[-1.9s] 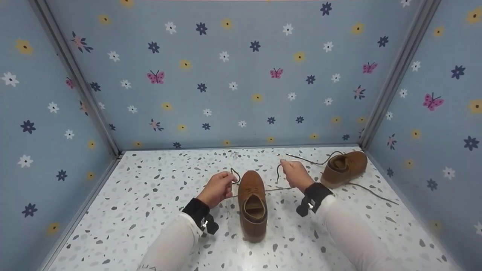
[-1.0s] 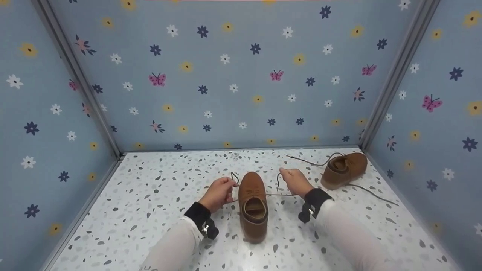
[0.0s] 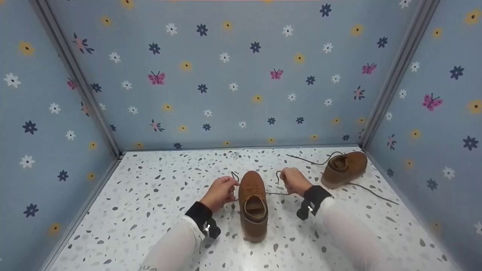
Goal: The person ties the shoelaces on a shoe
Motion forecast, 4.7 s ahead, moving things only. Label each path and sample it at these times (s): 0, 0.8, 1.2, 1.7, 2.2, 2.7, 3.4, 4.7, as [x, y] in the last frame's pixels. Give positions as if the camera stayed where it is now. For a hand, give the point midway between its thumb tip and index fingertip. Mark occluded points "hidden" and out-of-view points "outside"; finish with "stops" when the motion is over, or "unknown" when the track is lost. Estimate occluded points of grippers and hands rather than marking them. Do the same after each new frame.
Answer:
right hand: [277, 173] [273, 172] [274, 173] [275, 170] [276, 166] [274, 163] [248, 152] [257, 170]

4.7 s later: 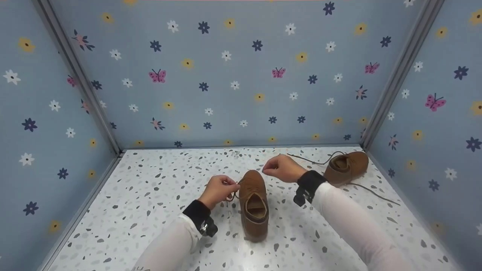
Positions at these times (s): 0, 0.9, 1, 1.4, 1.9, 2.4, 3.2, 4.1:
left hand: [232, 183] [233, 181] [233, 181] [232, 185] [229, 184] [230, 186] [233, 188] [242, 191]
right hand: [258, 169] [238, 195] [240, 195] [242, 187] [246, 182] [256, 179] [253, 178] [252, 175]

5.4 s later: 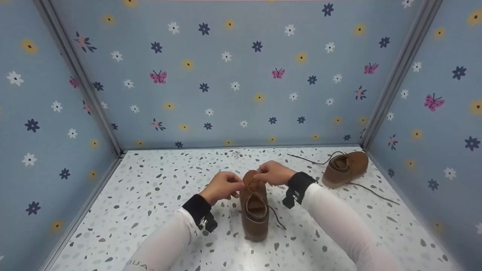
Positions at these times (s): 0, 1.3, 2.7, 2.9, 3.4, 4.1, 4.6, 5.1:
right hand: [252, 176] [250, 175] [255, 196] [254, 197] [256, 195] [256, 188] stops

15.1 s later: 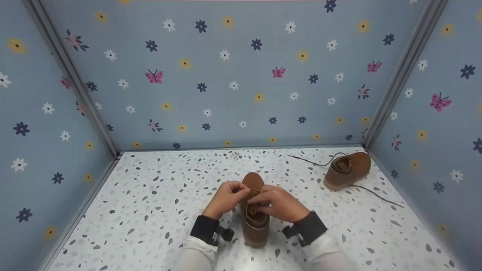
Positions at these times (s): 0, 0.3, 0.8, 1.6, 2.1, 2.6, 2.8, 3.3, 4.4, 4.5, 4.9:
left hand: [244, 188] [244, 188] [242, 189] [240, 186] [234, 186] [233, 185] [235, 184] [235, 185] [229, 187] stops
right hand: [247, 203] [248, 205] [255, 198] [262, 185] [267, 183] [271, 190] [271, 190] [270, 189] [274, 187] stops

